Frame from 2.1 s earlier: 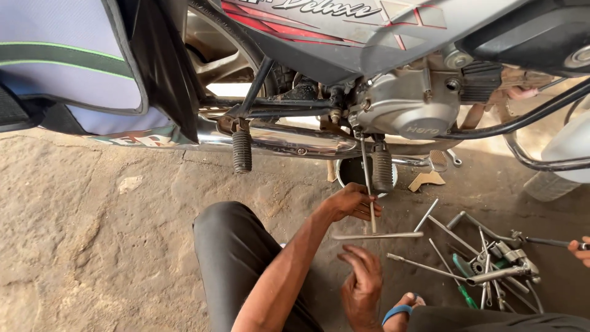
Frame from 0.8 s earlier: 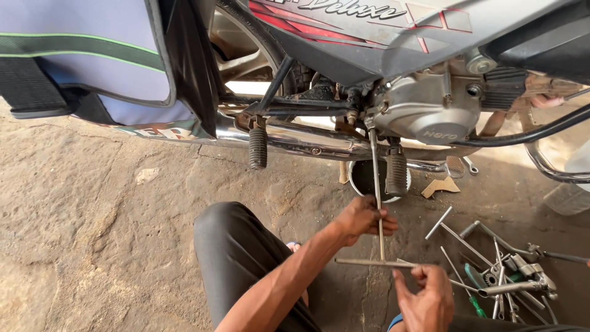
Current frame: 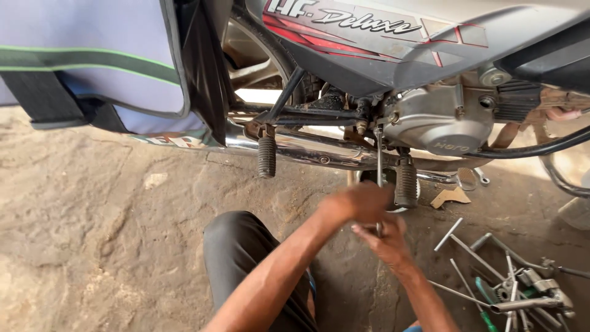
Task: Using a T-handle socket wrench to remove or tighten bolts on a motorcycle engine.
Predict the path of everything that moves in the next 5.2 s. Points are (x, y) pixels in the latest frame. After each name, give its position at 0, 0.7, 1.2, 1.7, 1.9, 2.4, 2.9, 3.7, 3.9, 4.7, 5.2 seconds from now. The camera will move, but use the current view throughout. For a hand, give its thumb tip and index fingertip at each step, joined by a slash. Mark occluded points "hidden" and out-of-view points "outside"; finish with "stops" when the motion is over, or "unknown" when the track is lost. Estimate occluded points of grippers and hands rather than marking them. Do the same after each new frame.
steel T-handle socket wrench: (380, 180) (369, 169) (375, 176) (380, 183) (379, 188) (388, 180) (389, 186) (383, 185) stops
left hand: (388, 223)/(387, 207) (370, 240)/(370, 229) (357, 235)/(359, 229) (378, 244)/(381, 234) (386, 241)/(386, 223) (391, 210)/(390, 212) (391, 217)/(390, 220) (386, 201)/(388, 205) (388, 201)/(390, 204) (388, 199)/(389, 203) (388, 209)/(389, 214)
right hand: (360, 227)/(364, 214) (371, 232)/(372, 241) (371, 232)/(376, 241) (354, 229)/(355, 221) (390, 249)/(374, 254) (382, 241)/(386, 227) (371, 247)/(368, 232) (364, 263)/(357, 268) (388, 254)/(373, 250) (389, 236)/(371, 233) (388, 251)/(394, 249)

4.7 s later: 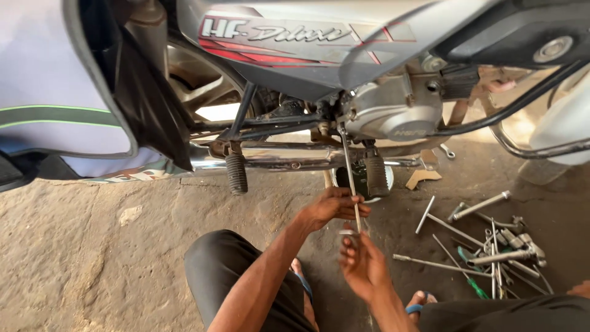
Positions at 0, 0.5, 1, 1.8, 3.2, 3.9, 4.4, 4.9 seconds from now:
steel T-handle socket wrench: (352, 184) (354, 183) (353, 187) (351, 190) (364, 161) (362, 160) (371, 163) (384, 161)
left hand: (359, 198)/(362, 202) (361, 208)/(363, 212) (358, 200)/(361, 204) (358, 200)/(358, 199) (369, 173)/(376, 172) (367, 220)/(373, 192) (382, 226)/(384, 214) (404, 232)/(403, 213)
right hand: (365, 234)/(348, 234) (367, 248)/(373, 245) (336, 284)/(330, 281) (346, 273)/(342, 270) (361, 206)/(373, 206) (374, 225)/(386, 219) (386, 229)/(398, 226) (406, 228)/(414, 229)

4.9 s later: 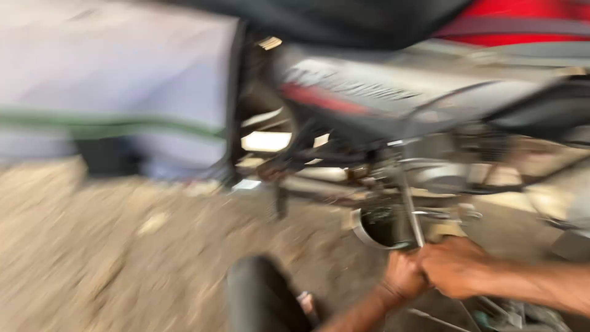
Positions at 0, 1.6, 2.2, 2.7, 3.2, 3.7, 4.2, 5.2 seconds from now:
steel T-handle socket wrench: (410, 207) (409, 218) (403, 222) (400, 239) (404, 214) (404, 219) (403, 217) (413, 219)
left hand: (423, 278)/(424, 259) (392, 237)/(394, 224) (393, 240)/(397, 238) (390, 250)/(396, 248) (404, 243)/(408, 241) (401, 229)/(405, 227) (401, 231)/(408, 229) (405, 230)/(412, 226)
right hand: (429, 275)/(436, 277) (491, 291)/(492, 282) unknown

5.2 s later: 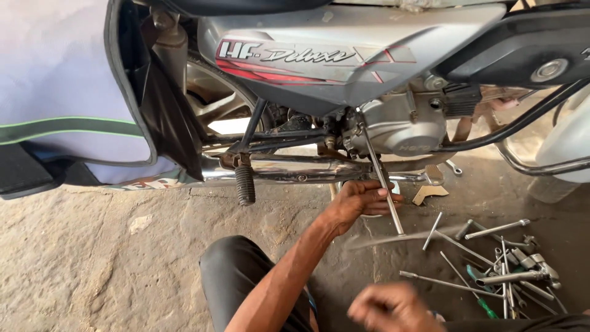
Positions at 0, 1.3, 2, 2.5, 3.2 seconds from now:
steel T-handle socket wrench: (383, 180) (422, 213) (450, 267) (447, 270) (439, 277)
left hand: (383, 193)/(391, 188) (429, 226)/(429, 223) (354, 135)/(349, 129) (350, 119)/(345, 116) (347, 124)/(337, 124)
right hand: (357, 319)/(354, 320) (432, 293)/(437, 298) (439, 275)/(440, 280) unknown

